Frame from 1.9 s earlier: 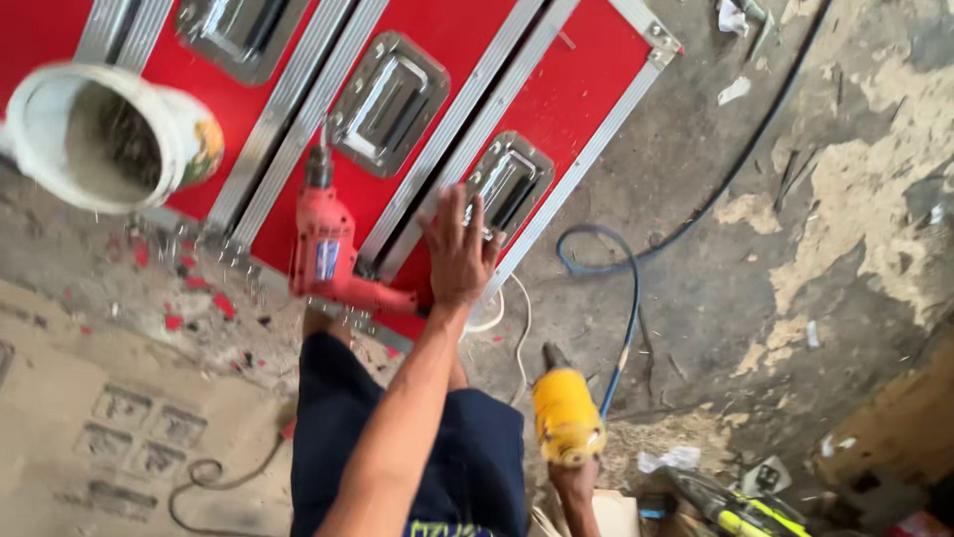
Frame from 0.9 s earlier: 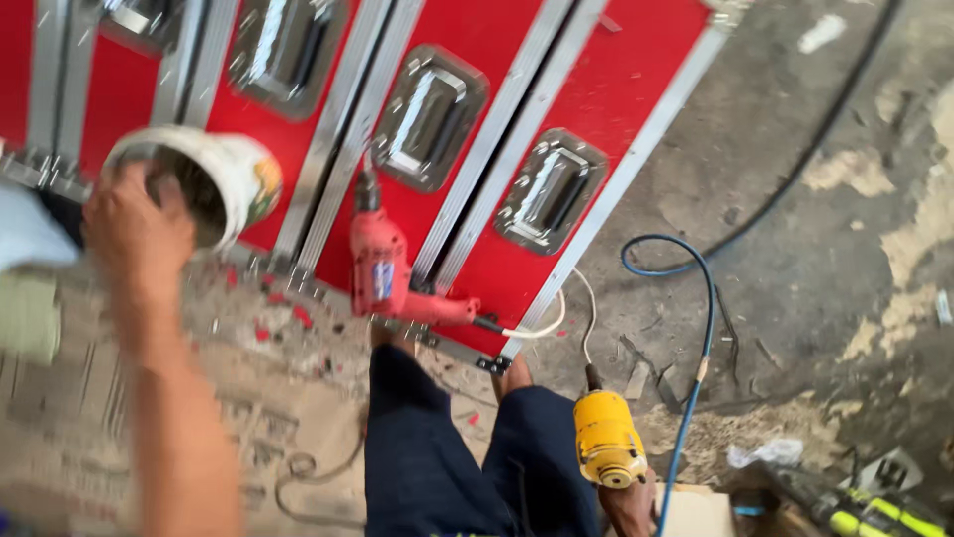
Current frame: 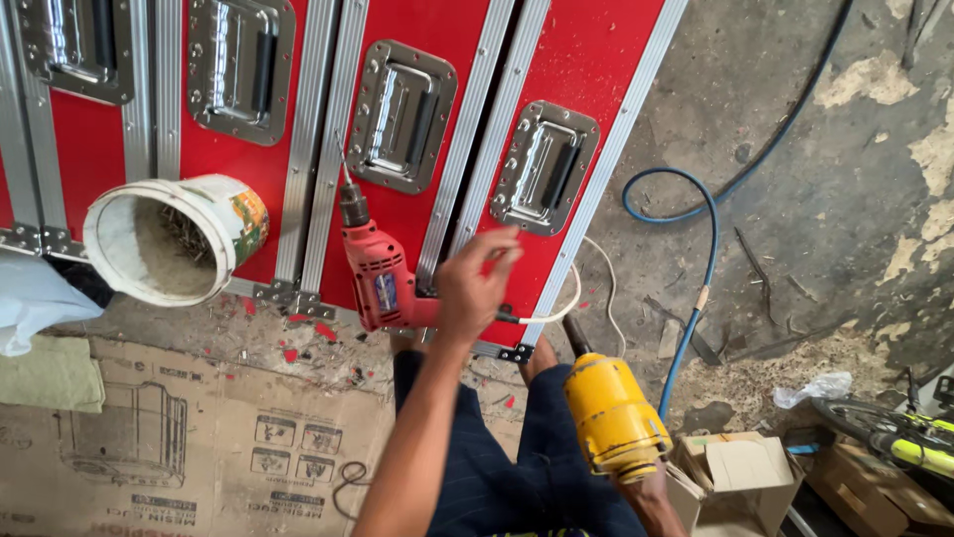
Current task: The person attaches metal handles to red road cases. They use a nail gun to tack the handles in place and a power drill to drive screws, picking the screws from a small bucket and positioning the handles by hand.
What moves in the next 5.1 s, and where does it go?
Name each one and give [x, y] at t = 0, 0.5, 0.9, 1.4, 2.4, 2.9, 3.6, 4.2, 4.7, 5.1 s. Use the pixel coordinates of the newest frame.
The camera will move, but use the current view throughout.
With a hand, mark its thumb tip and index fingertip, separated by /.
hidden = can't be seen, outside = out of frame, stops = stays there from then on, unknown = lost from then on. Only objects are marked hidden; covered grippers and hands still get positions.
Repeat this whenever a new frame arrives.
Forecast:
yellow pneumatic rivet gun: [614, 413] [619, 398] [626, 325] [643, 287] [605, 256] [645, 245] [708, 65] [687, 120] [714, 118] [604, 74]
thin metal rivet: [511, 246] [524, 235] [534, 227] [533, 220] hidden hidden hidden hidden hidden hidden
left hand: [516, 251]/[515, 236] [531, 229]/[528, 224] [534, 227]/[528, 223] [532, 224]/[526, 221] [474, 245]/[476, 215] [347, 307]/[345, 287] [313, 305]/[305, 284] [301, 296]/[300, 277] [308, 302]/[310, 287] [304, 311]/[305, 295]
right hand: [631, 425]/[613, 413] [635, 410]/[623, 397] [614, 366]/[614, 343] [618, 333]/[625, 320] [619, 296]/[604, 277] [657, 289]/[645, 271] [656, 133]/[674, 113] [670, 171]/[671, 142] [668, 176]/[677, 158] [623, 118]/[649, 52]

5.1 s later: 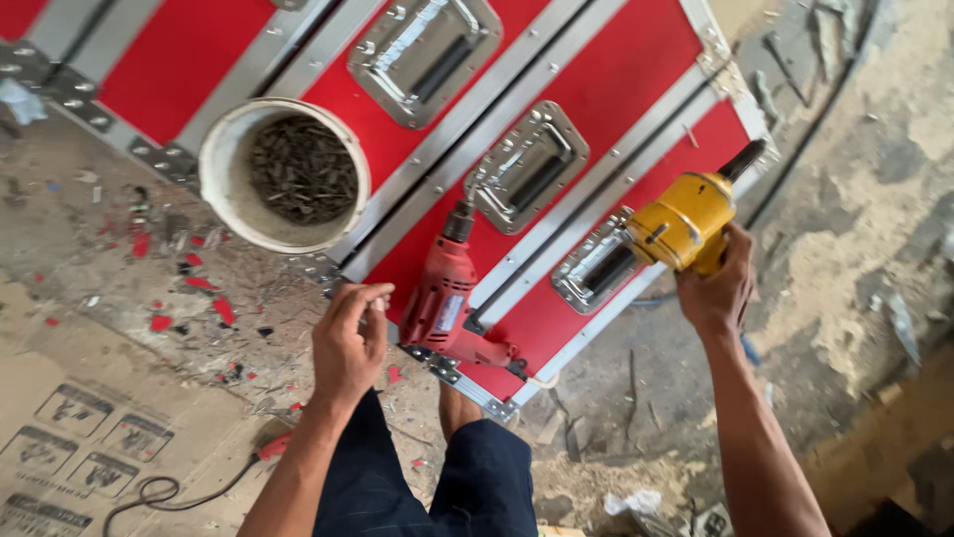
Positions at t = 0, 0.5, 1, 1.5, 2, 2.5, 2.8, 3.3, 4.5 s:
yellow pneumatic rivet gun: [684, 221] [722, 186] [769, 214] [625, 417] [567, 448] [606, 431] [597, 428] [660, 299] [664, 170]
thin metal rivet: [690, 136] [690, 136] [690, 136] [690, 136] [689, 155] hidden hidden hidden hidden
left hand: [377, 300]/[387, 285] [363, 286]/[376, 265] [438, 287]/[453, 269] [694, 143]/[706, 108] [701, 142]/[683, 143] [679, 158]/[677, 147] [678, 161]/[682, 151] [355, 447]/[346, 436] outside
right hand: [684, 257]/[725, 224] [716, 217]/[768, 218] [748, 240]/[831, 231] [618, 431]/[667, 418] [588, 478]/[617, 459] [616, 465]/[646, 456] [606, 464]/[636, 456] [647, 349]/[688, 326] [366, 382]/[409, 324]

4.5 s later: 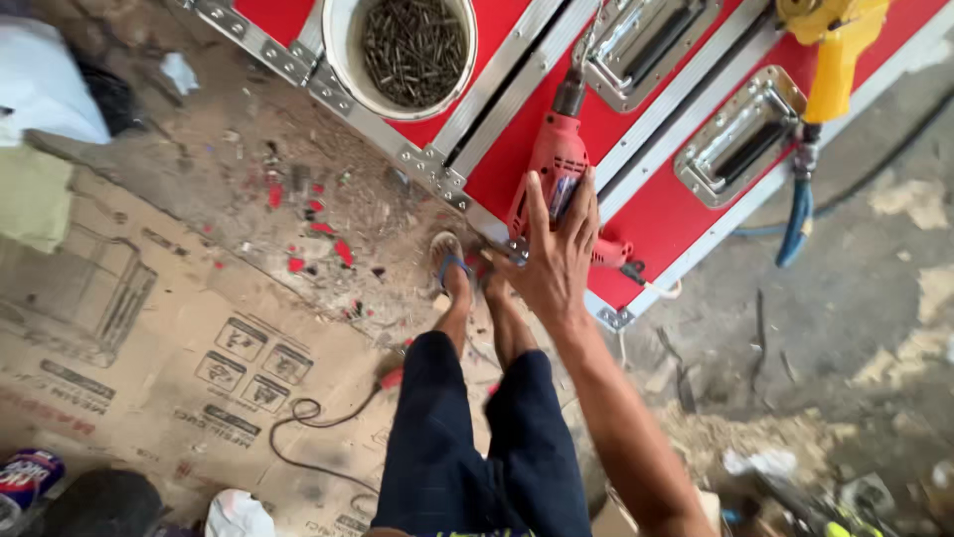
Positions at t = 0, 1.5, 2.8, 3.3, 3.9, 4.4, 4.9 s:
red power drill: [555, 173] [845, 1] outside outside outside outside outside
left hand: [540, 445]/[555, 431] [637, 101]/[658, 55] [630, 93]/[658, 50] [634, 95]/[653, 46] [637, 91]/[646, 40] stops
right hand: [490, 262]/[534, 187] [831, 38]/outside outside outside outside outside outside

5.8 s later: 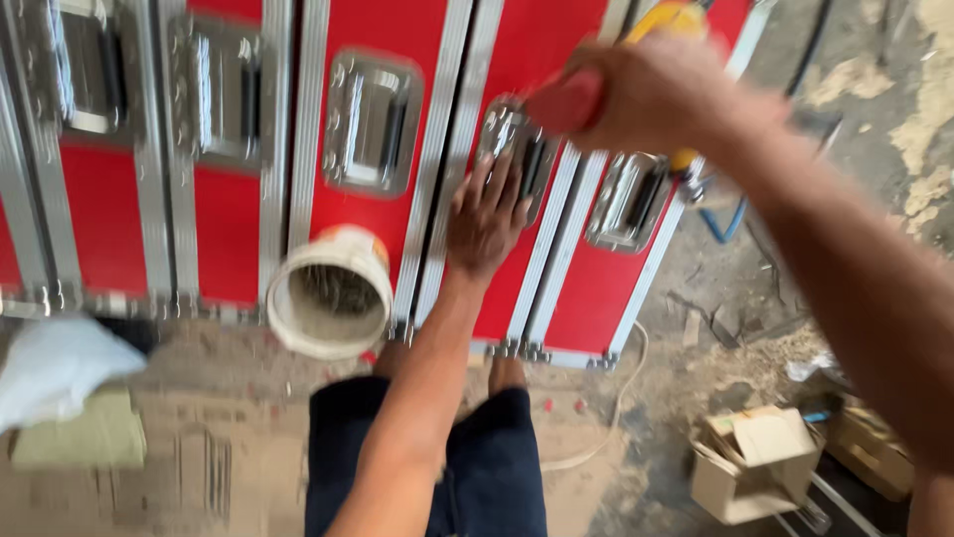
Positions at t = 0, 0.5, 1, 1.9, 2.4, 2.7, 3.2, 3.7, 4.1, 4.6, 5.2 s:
red power drill: [566, 101] [713, 274] [558, 280] [524, 271] [596, 329] [610, 345] [557, 313] [558, 321] stops
thin metal rivet: hidden hidden hidden hidden hidden hidden hidden hidden [465, 366] [496, 221] [498, 219]
left hand: [529, 200]/[516, 164] [486, 174]/[503, 162] [483, 165]/[510, 165] [491, 170]/[489, 175] [490, 169]/[495, 166] [478, 174]/[491, 137] [327, 281]/[330, 294] [338, 305]/[334, 297] [460, 369]/[459, 371] [337, 297]/[341, 302] [345, 286]/[336, 286]
right hand: [554, 146]/[557, 86] [668, 331]/[680, 232] [558, 322]/[569, 253] [545, 299]/[531, 251] [591, 378]/[593, 296] [583, 387]/[617, 354] [553, 341]/[543, 329] [525, 364]/[553, 334] [473, 372]/[477, 364] [497, 229]/[500, 224] [497, 228]/[500, 225]

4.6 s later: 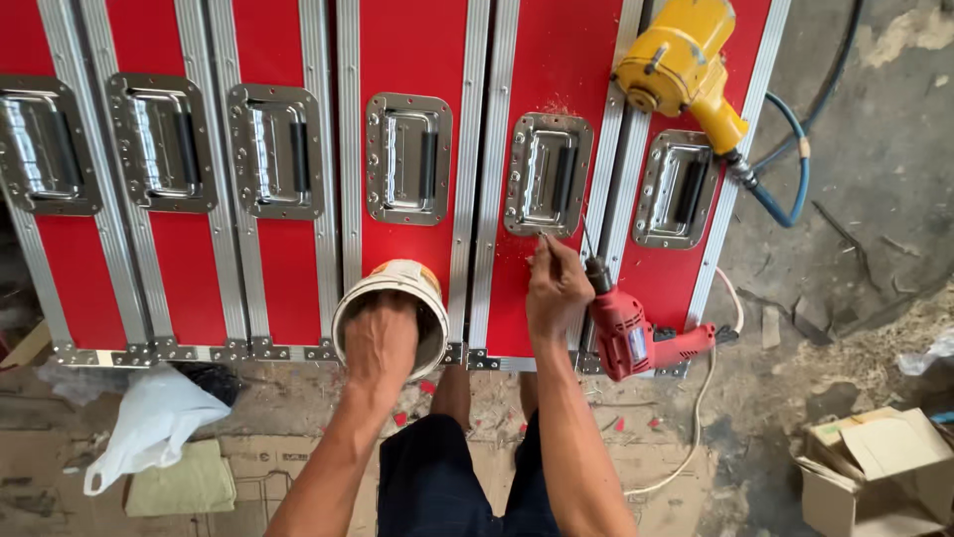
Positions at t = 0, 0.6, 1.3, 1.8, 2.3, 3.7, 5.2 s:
yellow pneumatic rivet gun: [678, 57] [678, 57] [678, 57] [674, 79] [697, 91] [638, 99] [691, 419]
left hand: [395, 329]/[398, 333] [401, 315]/[393, 317] [552, 104]/[547, 117] [724, 349]/[719, 279] unknown
right hand: [544, 242]/[546, 237] [544, 242]/[546, 238] [639, 343]/[645, 330] [701, 126]/[742, 68] [688, 129]/[694, 104] [651, 145]/[656, 125] [756, 453]/[730, 412]

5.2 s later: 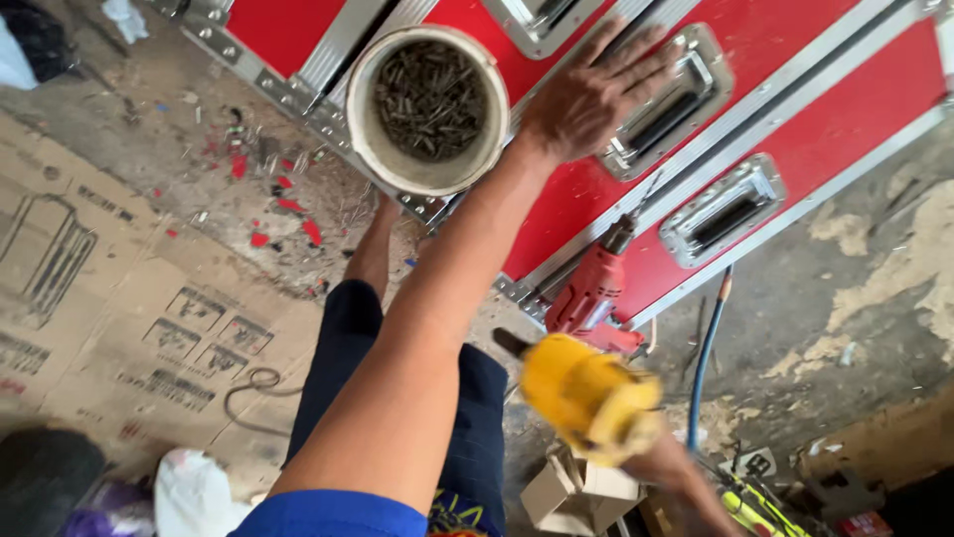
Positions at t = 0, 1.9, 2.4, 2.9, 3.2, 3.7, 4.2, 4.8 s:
yellow pneumatic rivet gun: [587, 395] [447, 375] [416, 414] [751, 260] [734, 252] [709, 241] [688, 243] [676, 227]
right hand: [597, 444]/[599, 406] [440, 402]/[435, 425] [427, 460]/[423, 461] [675, 281]/[680, 278] [668, 273]/[674, 280] [653, 261]/[656, 264] [639, 260]/[658, 249] [646, 270]/[654, 241]

